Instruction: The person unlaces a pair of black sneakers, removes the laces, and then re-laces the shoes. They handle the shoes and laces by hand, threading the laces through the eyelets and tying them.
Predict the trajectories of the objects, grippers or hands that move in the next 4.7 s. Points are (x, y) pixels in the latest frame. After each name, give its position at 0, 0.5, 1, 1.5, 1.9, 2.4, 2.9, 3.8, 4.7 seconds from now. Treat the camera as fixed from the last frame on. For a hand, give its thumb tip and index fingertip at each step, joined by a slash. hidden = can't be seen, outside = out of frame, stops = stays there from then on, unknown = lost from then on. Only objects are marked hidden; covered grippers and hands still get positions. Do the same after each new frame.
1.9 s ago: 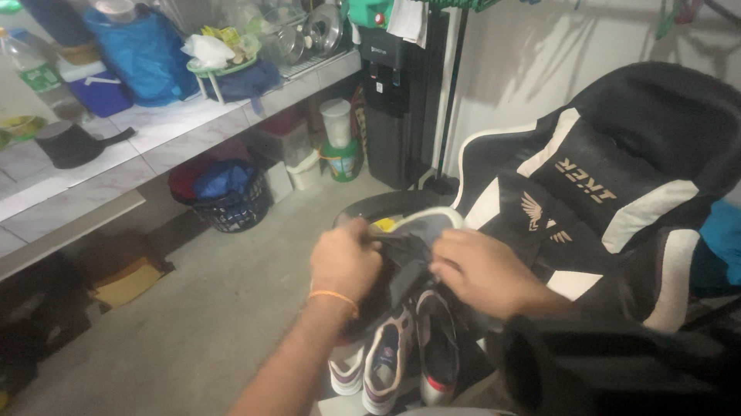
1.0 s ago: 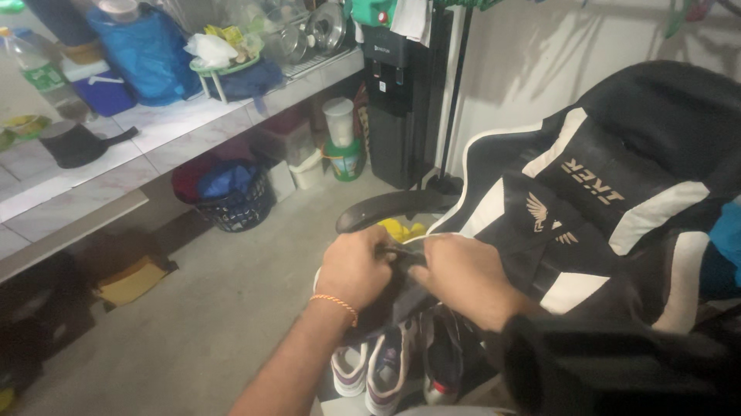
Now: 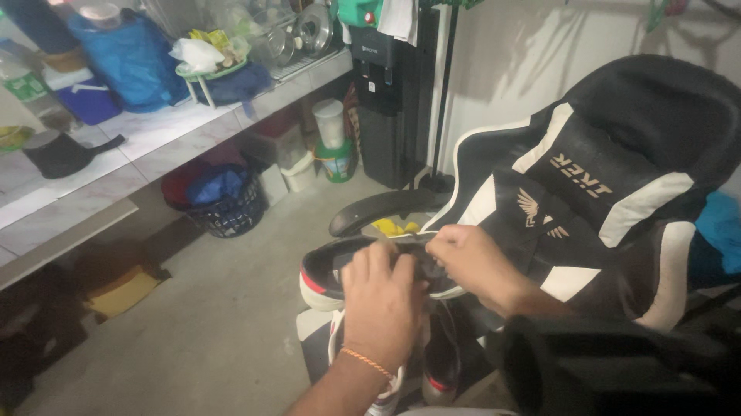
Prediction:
dark gray sneaker with white sole and red heel: (388, 268) (420, 295) (435, 298) (438, 302) (438, 298) (443, 308) (442, 304) (423, 286) (392, 281)
black shoelace: (421, 245) (427, 272) (444, 277) (439, 289) (463, 259) (446, 292) (460, 256) (430, 268) (402, 260)
left hand: (420, 290)/(411, 267) (422, 289)/(412, 276) (427, 298)/(419, 284) (428, 302)/(425, 281) (428, 295)/(420, 281) (431, 302)/(426, 287) (432, 301)/(425, 289) (420, 281)/(428, 258) (369, 256)/(366, 251)
right hand: (429, 249)/(428, 261) (440, 252)/(432, 241) (459, 268)/(455, 266) (448, 283)/(446, 286) (505, 205)/(503, 203) (453, 289)/(448, 296) (485, 217)/(487, 217) (445, 271)/(445, 263) (428, 286)/(432, 287)

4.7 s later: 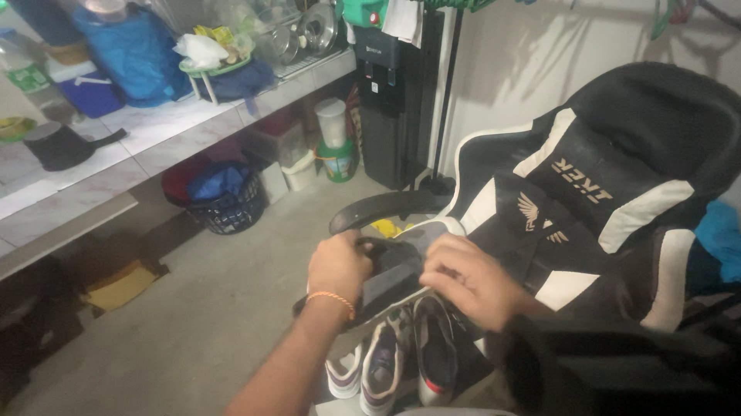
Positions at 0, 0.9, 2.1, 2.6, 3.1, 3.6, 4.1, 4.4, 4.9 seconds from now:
dark gray sneaker with white sole and red heel: (388, 275) (334, 271) (393, 290) (396, 294) (401, 298) (401, 294) (398, 284) (399, 283) (403, 270)
black shoelace: (399, 254) (412, 288) (399, 260) (404, 262) (406, 268) (411, 263) (402, 250) (402, 251) (423, 235)
left hand: (366, 250)/(363, 244) (315, 261)/(310, 244) (372, 265)/(372, 264) (376, 270)/(378, 266) (377, 277)/(378, 273) (380, 267)/(379, 267) (374, 252)/(374, 254) (375, 256)/(377, 255) (373, 270)/(380, 255)
right hand: (425, 280)/(429, 281) (472, 327)/(460, 330) (418, 267)/(426, 265) (412, 269)/(425, 247) (428, 266)/(425, 264) (430, 273)/(448, 273) (425, 263)/(431, 261) (421, 254)/(424, 256) (450, 203)/(455, 222)

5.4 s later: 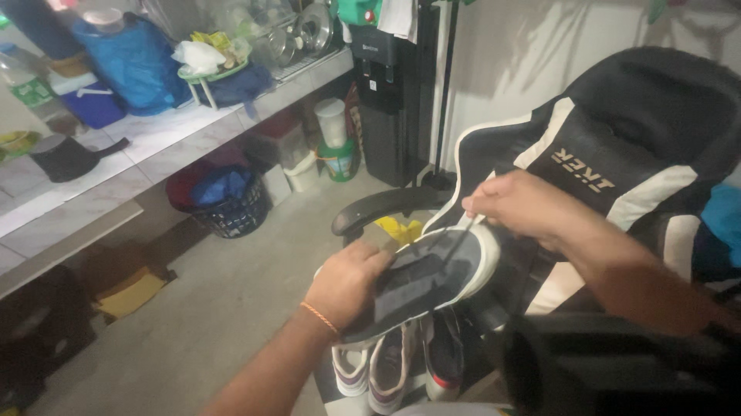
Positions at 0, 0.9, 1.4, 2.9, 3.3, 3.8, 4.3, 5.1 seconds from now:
dark gray sneaker with white sole and red heel: (411, 281) (408, 301) (429, 307) (413, 269) (401, 275) (361, 264) (331, 264) (389, 263)
black shoelace: (456, 245) (426, 266) (445, 236) (432, 222) (407, 237) (401, 264) (409, 277) (393, 243)
left hand: (373, 276)/(388, 257) (382, 277)/(389, 267) (392, 296)/(407, 279) (381, 246)/(395, 234) (374, 243)/(382, 233) (341, 253)/(340, 234) (310, 259)/(306, 249) (363, 253)/(363, 248)
right hand: (464, 205)/(465, 219) (454, 286)/(446, 272) (460, 194)/(459, 189) (469, 207)/(465, 197) (422, 248)/(430, 240) (432, 306)/(458, 309) (455, 298)/(464, 279) (409, 257)/(433, 256)

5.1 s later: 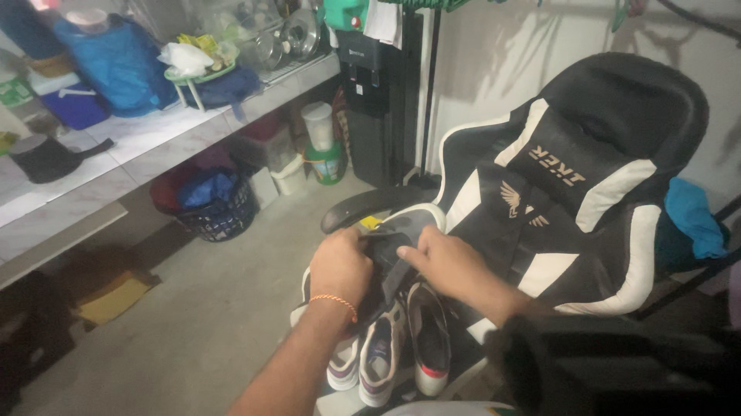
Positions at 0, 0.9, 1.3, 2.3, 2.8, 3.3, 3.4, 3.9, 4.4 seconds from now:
dark gray sneaker with white sole and red heel: (384, 257) (391, 273) (333, 276) (262, 337) (320, 361) (393, 348) (421, 347) (487, 341) (550, 328)
black shoelace: (388, 238) (404, 249) (419, 281) (419, 275) (384, 248) hidden hidden hidden hidden
left hand: (359, 247)/(360, 243) (370, 253)/(369, 250) (309, 264)/(311, 262) (231, 337)/(233, 332) (289, 353)/(290, 347) (372, 340)/(369, 330) (398, 340)/(396, 334) (490, 331)/(466, 324) outside/(740, 352)
right hand: (403, 251)/(426, 251) (427, 265)/(433, 265) (467, 309)/(467, 307) (424, 267)/(430, 276) (390, 231)/(390, 231) (498, 385)/(499, 388) (526, 400)/(527, 404) outside outside

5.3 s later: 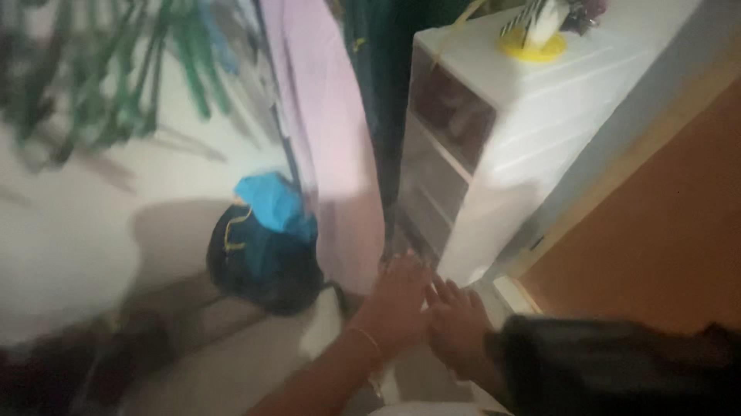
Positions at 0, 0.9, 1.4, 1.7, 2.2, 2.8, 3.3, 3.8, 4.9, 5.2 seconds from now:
translucent shoe box door: (418, 238) (418, 238) (418, 238) (418, 238) (418, 238) (418, 238) (431, 195) (434, 185) (421, 218) (421, 212)
left hand: (436, 307)/(427, 260) (428, 217)/(416, 206) (427, 211)/(417, 204) (397, 202)/(388, 198) (401, 176)/(395, 179) (416, 177)/(429, 165) (435, 187)/(439, 172) (411, 188)/(417, 185) (458, 176)/(449, 146) (459, 162)/(446, 143)
right hand: (430, 329)/(424, 303) (424, 274)/(431, 255) (429, 280)/(427, 278) (437, 253)/(434, 245) (446, 201)/(449, 182) (468, 184)/(467, 150) (456, 187)/(454, 160) (453, 196)/(446, 179) (437, 224)/(438, 219) (437, 228)/(442, 222)

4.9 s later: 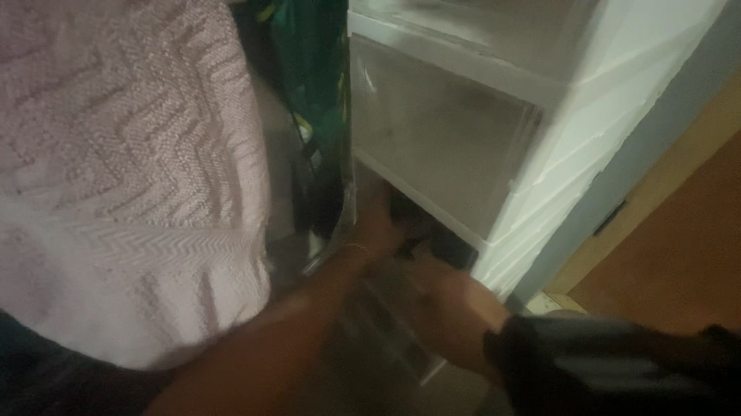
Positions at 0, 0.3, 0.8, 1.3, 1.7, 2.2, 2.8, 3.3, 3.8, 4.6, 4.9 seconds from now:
translucent shoe box door: (396, 295) (392, 288) (397, 287) (395, 312) (389, 308) (378, 300) (378, 300) hidden hidden hidden hidden
black running shoe: (405, 220) (401, 217) (395, 206) (364, 247) (368, 314) (404, 363) (418, 389) (411, 383) (403, 410) outside hidden
black running shoe with white swoosh: (452, 248) (452, 248) (452, 248) (452, 248) (452, 248) (452, 248) (451, 277) (368, 254) (347, 312) (364, 366) outside
left hand: (430, 219)/(403, 177) (425, 197)/(399, 174) (412, 201)/(368, 148) (375, 284)/(342, 234) (386, 359)/(330, 296) (332, 251)/(338, 245) (468, 233)/(445, 221) (362, 230)/(340, 246) (358, 304)/(331, 294) (422, 399)/(393, 394) outside
right hand: (419, 305)/(420, 296) (422, 311)/(427, 298) (419, 330)/(420, 322) (417, 298)/(415, 289) (379, 366)/(364, 286) (434, 357)/(429, 304) (461, 340)/(453, 314) (486, 331)/(467, 322) (521, 344)/(484, 345) (523, 407)/(511, 410) unknown

